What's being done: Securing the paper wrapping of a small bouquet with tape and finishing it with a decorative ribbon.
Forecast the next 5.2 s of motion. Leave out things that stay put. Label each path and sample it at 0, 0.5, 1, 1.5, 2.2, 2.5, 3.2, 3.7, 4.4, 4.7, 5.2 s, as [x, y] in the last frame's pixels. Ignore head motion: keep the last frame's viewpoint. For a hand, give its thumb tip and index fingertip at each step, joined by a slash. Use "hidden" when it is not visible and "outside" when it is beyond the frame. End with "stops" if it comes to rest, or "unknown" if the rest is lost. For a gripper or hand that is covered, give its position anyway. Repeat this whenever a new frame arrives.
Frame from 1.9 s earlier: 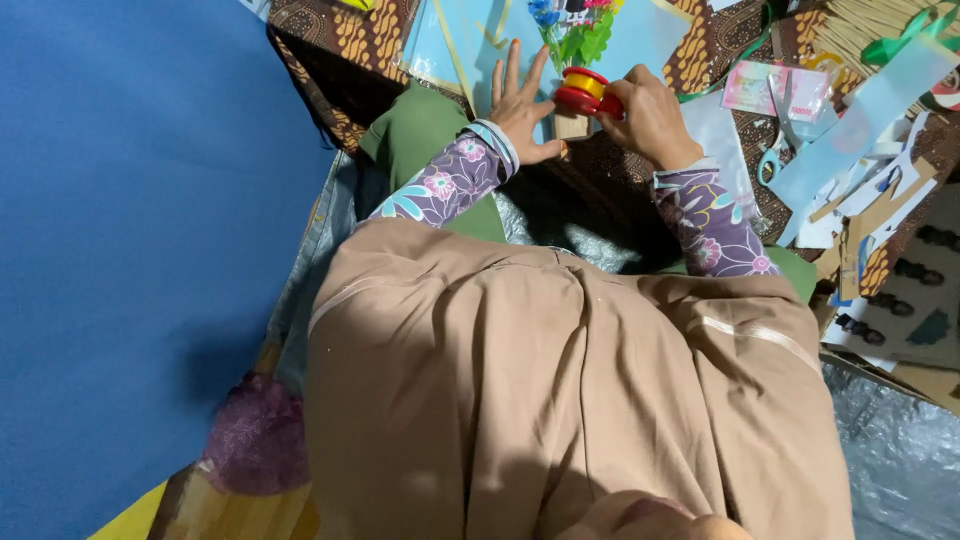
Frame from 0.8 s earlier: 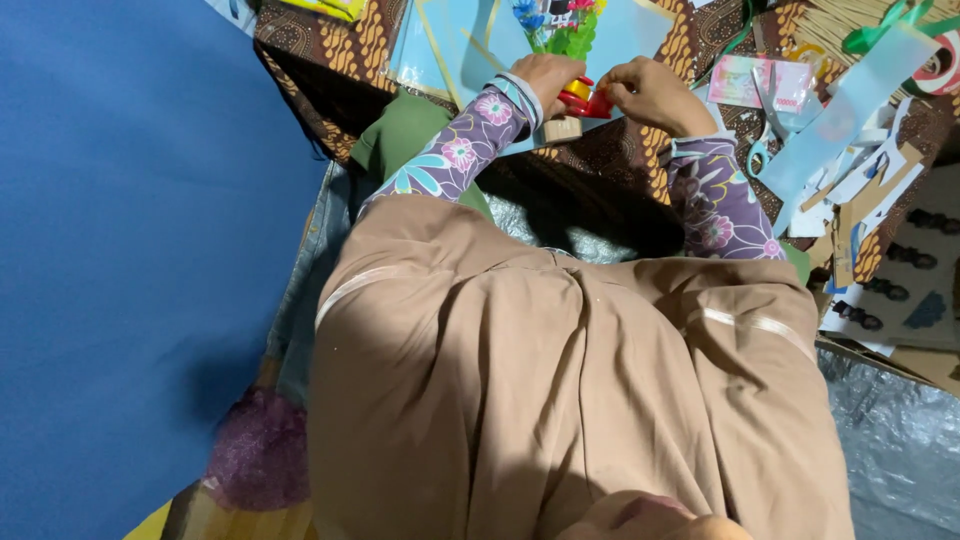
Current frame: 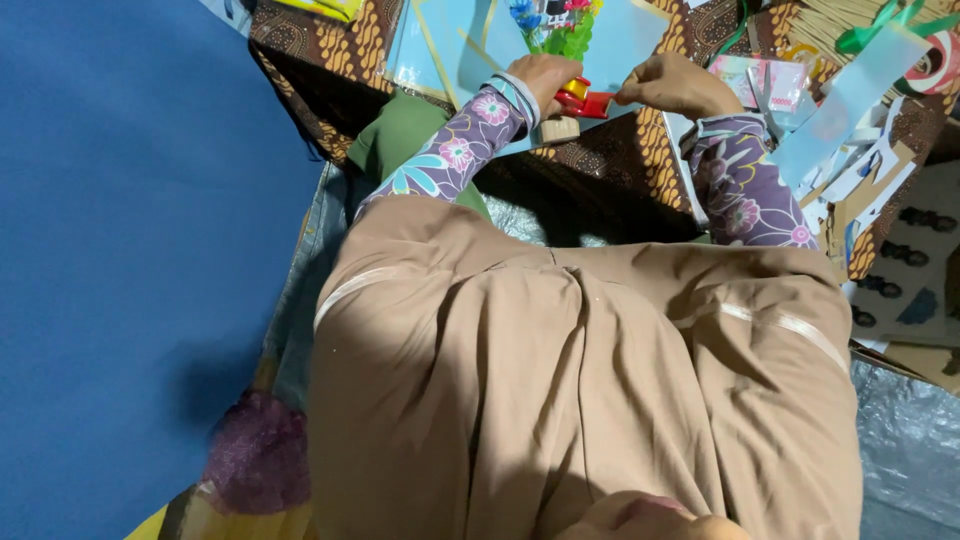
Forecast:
left hand: [556, 106]/[568, 84] [555, 108]/[566, 85] [553, 107]/[565, 85] [555, 105]/[567, 82] [554, 106]/[566, 81] [555, 107]/[565, 83] [549, 109]/[564, 86] [554, 108]/[566, 77] [533, 141]/[536, 105] [535, 151]/[534, 107] [534, 150]/[533, 105]
right hand: [619, 100]/[625, 103] [622, 101]/[636, 116] [615, 117]/[633, 125] [640, 95]/[656, 84] [621, 61]/[642, 31] [639, 47]/[662, 14] [599, 81]/[646, 25] [567, 101]/[614, 43] [569, 99]/[604, 37] stops

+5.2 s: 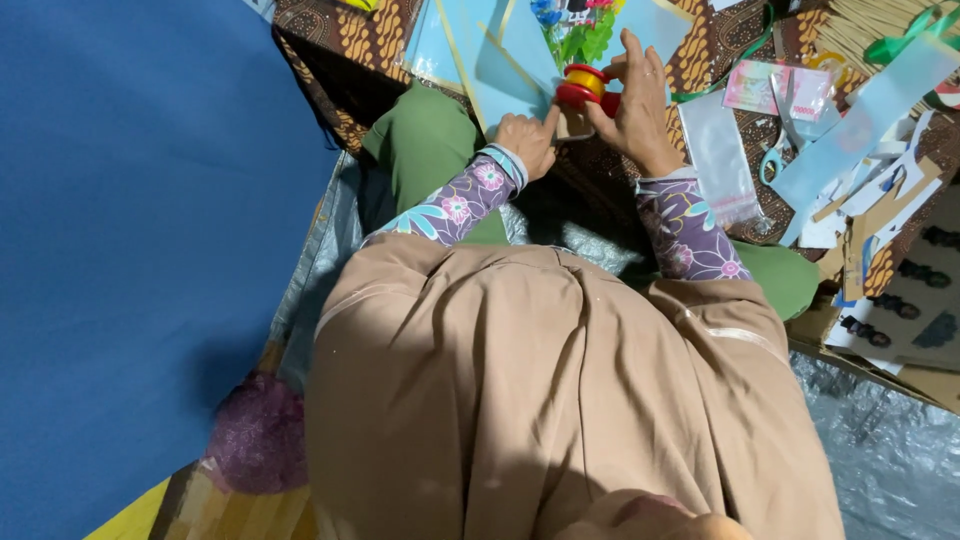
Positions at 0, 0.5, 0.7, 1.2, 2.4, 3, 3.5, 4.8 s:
red tape dispenser: [585, 90] [738, 104] [740, 104] [742, 113] stops
left hand: [546, 147]/[547, 101] [544, 142]/[555, 95] [545, 141]/[556, 93] [543, 142]/[556, 95] [545, 126]/[563, 98] [547, 135]/[555, 108] stops
right hand: [588, 97]/[626, 33] [736, 114]/[811, 94] [739, 115]/[815, 97] [645, 96]/[647, 65] [589, 91]/[590, 92] [596, 96]/[591, 101] [600, 92]/[595, 95] [596, 102]/[588, 111]

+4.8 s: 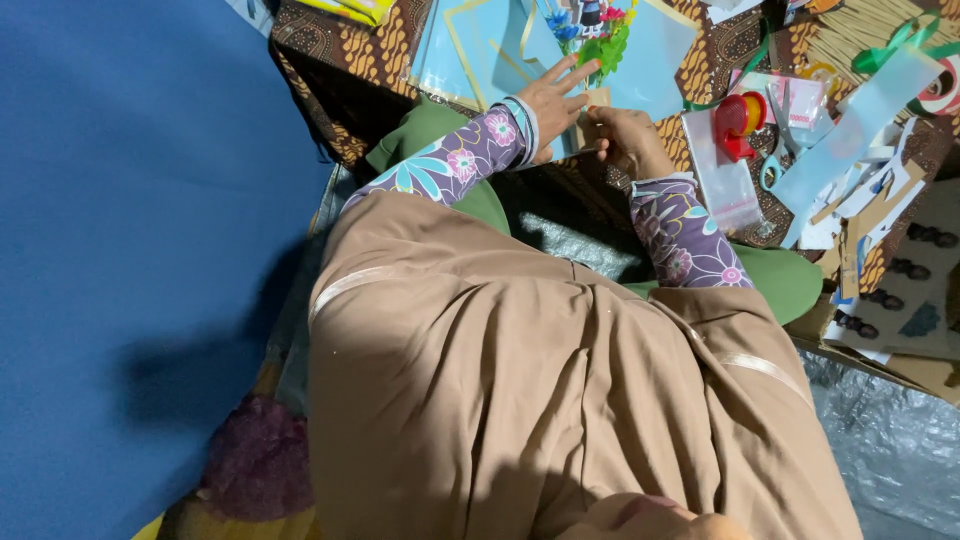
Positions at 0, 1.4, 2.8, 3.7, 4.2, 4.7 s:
left hand: [547, 145]/[559, 113] [552, 139]/[573, 110] [676, 228]/[702, 164] [568, 161]/[580, 110] [567, 186]/[576, 124] [577, 155]/[580, 106]
right hand: [598, 109]/[589, 118] [590, 127]/[596, 140] [591, 106]/[622, 112] [596, 124]/[620, 119] [592, 126]/[614, 127] [593, 128]/[604, 127]

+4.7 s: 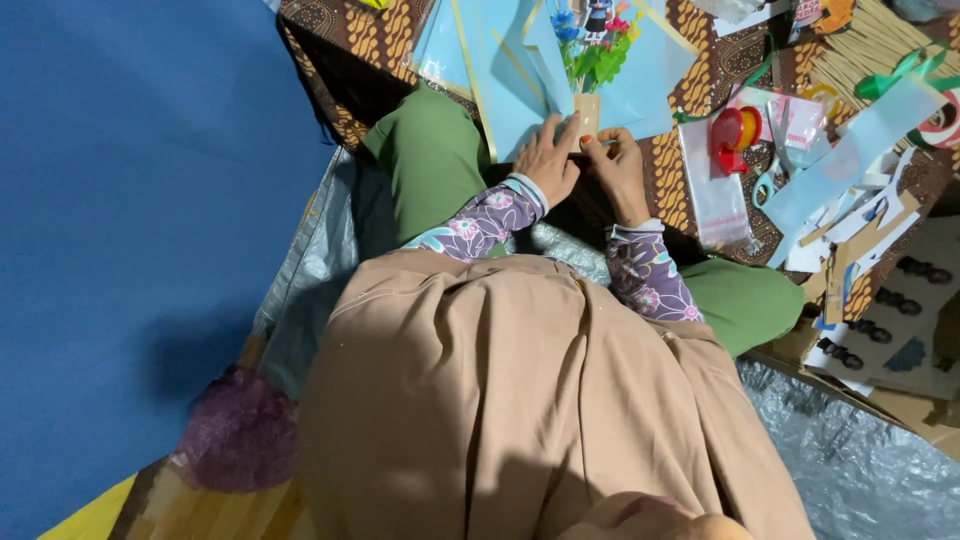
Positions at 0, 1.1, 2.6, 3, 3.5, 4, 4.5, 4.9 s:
right hand: [589, 138]/[600, 138] [581, 140]/[582, 114] [616, 122]/[612, 132] [601, 128]/[599, 128] [591, 143]/[601, 124] [577, 152]/[599, 123] stops

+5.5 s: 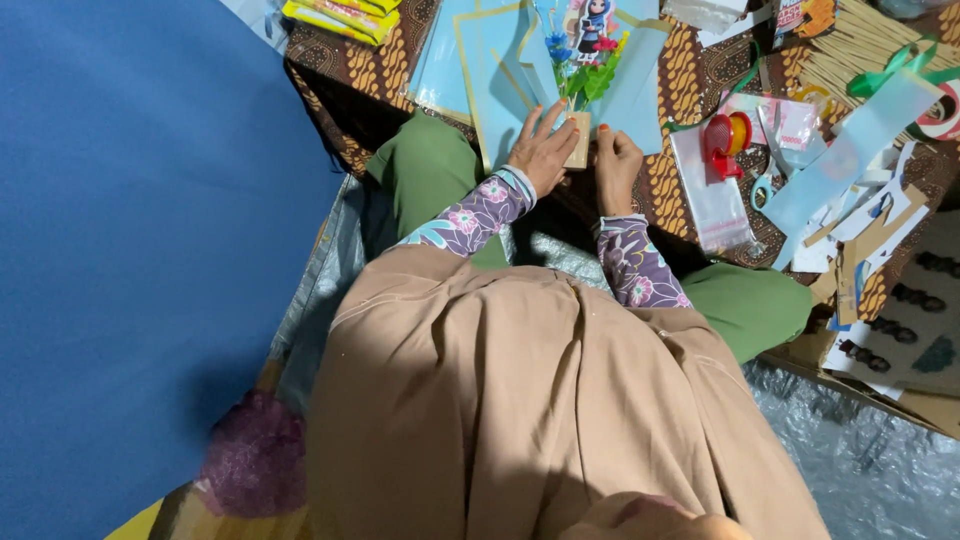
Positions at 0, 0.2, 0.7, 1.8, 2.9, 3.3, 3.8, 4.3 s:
left hand: [562, 169]/[575, 131] [562, 169]/[575, 133] [563, 167]/[575, 135] [558, 165]/[579, 128] [565, 163]/[580, 126] [554, 178]/[570, 120] [562, 198]/[578, 135] [570, 193]/[589, 126]
right hand: [602, 130]/[595, 151] [600, 130]/[592, 155] [597, 131]/[588, 149] [572, 158]/[582, 132] [571, 164]/[587, 131] [571, 163]/[584, 127] [570, 163]/[584, 127] [568, 171]/[580, 131]

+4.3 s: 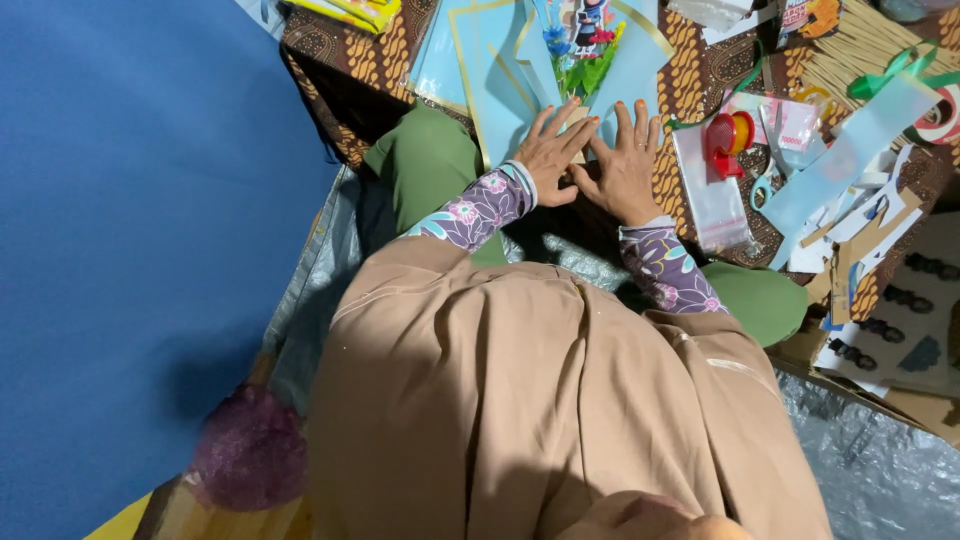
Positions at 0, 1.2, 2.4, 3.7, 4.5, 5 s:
left hand: [574, 186]/[595, 118] [568, 184]/[595, 128] [566, 192]/[592, 129] [569, 182]/[589, 121] [569, 145]/[594, 97] [549, 163]/[559, 120]
right hand: [573, 163]/[586, 123] [662, 69]/[662, 68] [668, 82]/[671, 47] [595, 161]/[590, 126] [580, 154]/[589, 128] [575, 160]/[585, 128]

